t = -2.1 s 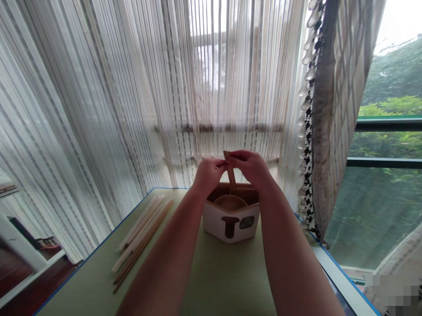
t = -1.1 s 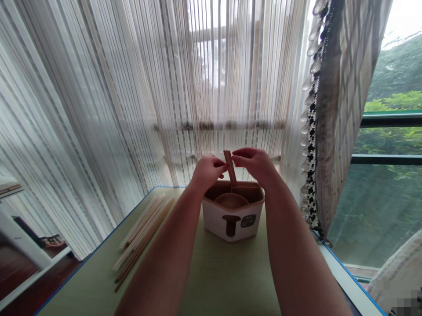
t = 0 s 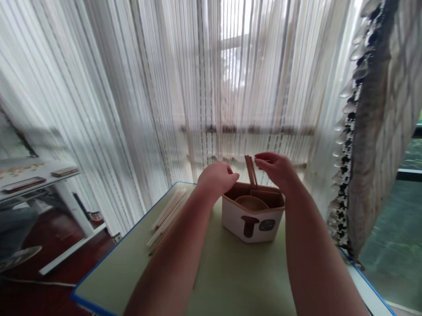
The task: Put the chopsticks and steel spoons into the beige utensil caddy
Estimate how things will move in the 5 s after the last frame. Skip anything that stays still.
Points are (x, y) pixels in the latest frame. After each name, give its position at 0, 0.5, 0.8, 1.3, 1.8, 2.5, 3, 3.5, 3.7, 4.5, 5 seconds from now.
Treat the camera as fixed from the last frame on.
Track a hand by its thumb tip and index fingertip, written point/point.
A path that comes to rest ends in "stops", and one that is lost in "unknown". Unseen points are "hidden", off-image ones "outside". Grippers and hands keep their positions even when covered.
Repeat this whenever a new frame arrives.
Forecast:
brown wooden chopstick: hidden hidden hidden hidden hidden (181, 220) (189, 203) (204, 178) (212, 184) (284, 148) (274, 152)
left hand: (236, 176)/(232, 178) (179, 200)/(178, 200) (177, 205)/(176, 206) (182, 214)/(181, 213) (182, 216)/(181, 213) (188, 207)/(190, 208) (191, 203)/(193, 202) (203, 205)/(204, 201) (212, 204)/(212, 200) (278, 175)/(279, 174) (268, 173)/(270, 171)

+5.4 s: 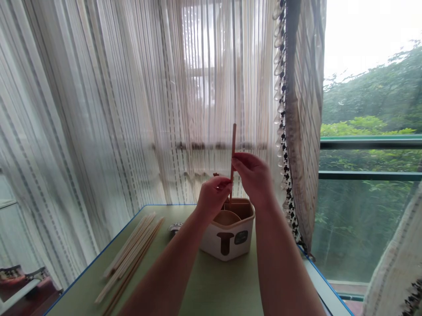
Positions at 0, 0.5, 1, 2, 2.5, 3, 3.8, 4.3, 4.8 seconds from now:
brown wooden chopstick: (232, 164) (233, 162) (228, 164) (230, 172) (229, 175) (225, 178) (232, 183) (231, 185) (228, 187)
left hand: (231, 185)/(232, 183) (233, 185)/(234, 183) (231, 187)/(231, 182) (232, 190)/(235, 188) (232, 189)/(235, 189) (227, 187)/(229, 187) (232, 190)/(233, 191) (223, 183)/(221, 181) (224, 182)/(222, 180)
right hand: (234, 159)/(232, 156) (234, 163)/(232, 159) (229, 166)/(227, 163) (229, 167)/(227, 165) (227, 165)/(225, 163) (221, 167)/(220, 161) (229, 170)/(225, 164) (227, 174)/(225, 168) (223, 177)/(221, 173)

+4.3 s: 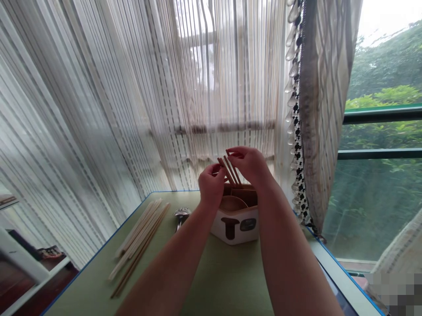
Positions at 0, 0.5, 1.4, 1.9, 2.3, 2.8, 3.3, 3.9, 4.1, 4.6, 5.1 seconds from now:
left hand: (225, 167)/(223, 165) (226, 166)/(224, 164) (227, 167)/(226, 166) (221, 162)/(218, 162) (130, 151)/(139, 155) (145, 215)/(145, 215) (146, 221)/(146, 220) (156, 228)/(154, 226) (156, 229)/(155, 224) (153, 224)/(150, 221) (157, 209)/(159, 207)
right hand: (229, 157)/(227, 151) (225, 160)/(223, 156) (227, 166)/(225, 164) (228, 161)/(229, 160) (194, 166)/(196, 166) (152, 236)/(146, 232) (155, 243)/(148, 240) (160, 228)/(157, 226) (163, 227)/(157, 224) (162, 223)/(155, 219) (159, 196)/(162, 192)

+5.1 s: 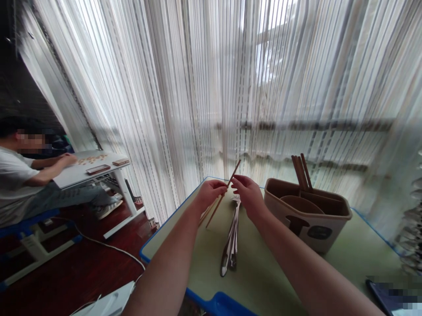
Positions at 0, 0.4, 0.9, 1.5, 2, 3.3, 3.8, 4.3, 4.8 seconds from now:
light brown wooden chopstick: (223, 194) (234, 185) (259, 165) (334, 144) (343, 142) (333, 154) (332, 158) (334, 163) (333, 168)
left hand: (228, 189)/(228, 188) (235, 192)/(235, 190) (260, 188)/(261, 187) (322, 176)/(316, 175) (335, 174)/(332, 172) (329, 176)/(330, 176) (330, 175)/(331, 173) (335, 178)/(333, 175) (334, 180)/(331, 177)
right hand: (234, 179)/(232, 176) (237, 173)/(238, 170) (261, 156)/(260, 154) (348, 132)/(341, 127) (357, 135)/(349, 130) (337, 146)/(328, 143) (339, 149)/(331, 144) (339, 149)/(333, 146) (335, 149)/(329, 145)

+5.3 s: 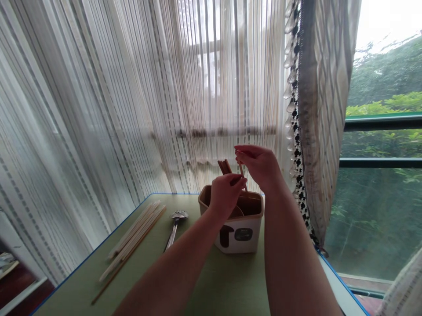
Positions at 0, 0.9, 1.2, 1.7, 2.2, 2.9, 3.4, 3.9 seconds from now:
light brown wooden chopstick: (242, 171) (241, 173) (240, 174) (235, 173) (234, 176) (229, 174) (230, 174) (234, 177)
left hand: (245, 180)/(246, 181) (243, 181)/(244, 185) (225, 165)/(226, 171) (217, 162)/(217, 162) (225, 168)/(223, 166) (223, 165)/(222, 164) (227, 169)/(224, 166) (186, 171)/(176, 159)
right hand: (238, 153)/(235, 148) (237, 156)/(235, 153) (235, 157)/(233, 154) (230, 159)/(229, 155) (227, 162)/(227, 157) (224, 164)/(224, 158) (225, 164)/(225, 155) (242, 136)/(254, 124)

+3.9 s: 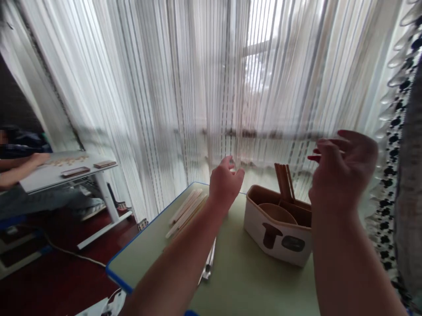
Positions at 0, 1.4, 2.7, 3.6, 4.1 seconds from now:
brown wooden chopstick: hidden hidden (200, 210) (216, 185) (222, 176)
left hand: (243, 168)/(233, 156) (196, 209)/(198, 207) (209, 200)/(210, 198) (215, 199)/(217, 196) (218, 201)/(219, 196)
right hand: (322, 143)/(340, 132) (201, 210)/(206, 203) (211, 191)/(212, 188) (220, 173)/(222, 169) (223, 171)/(225, 167)

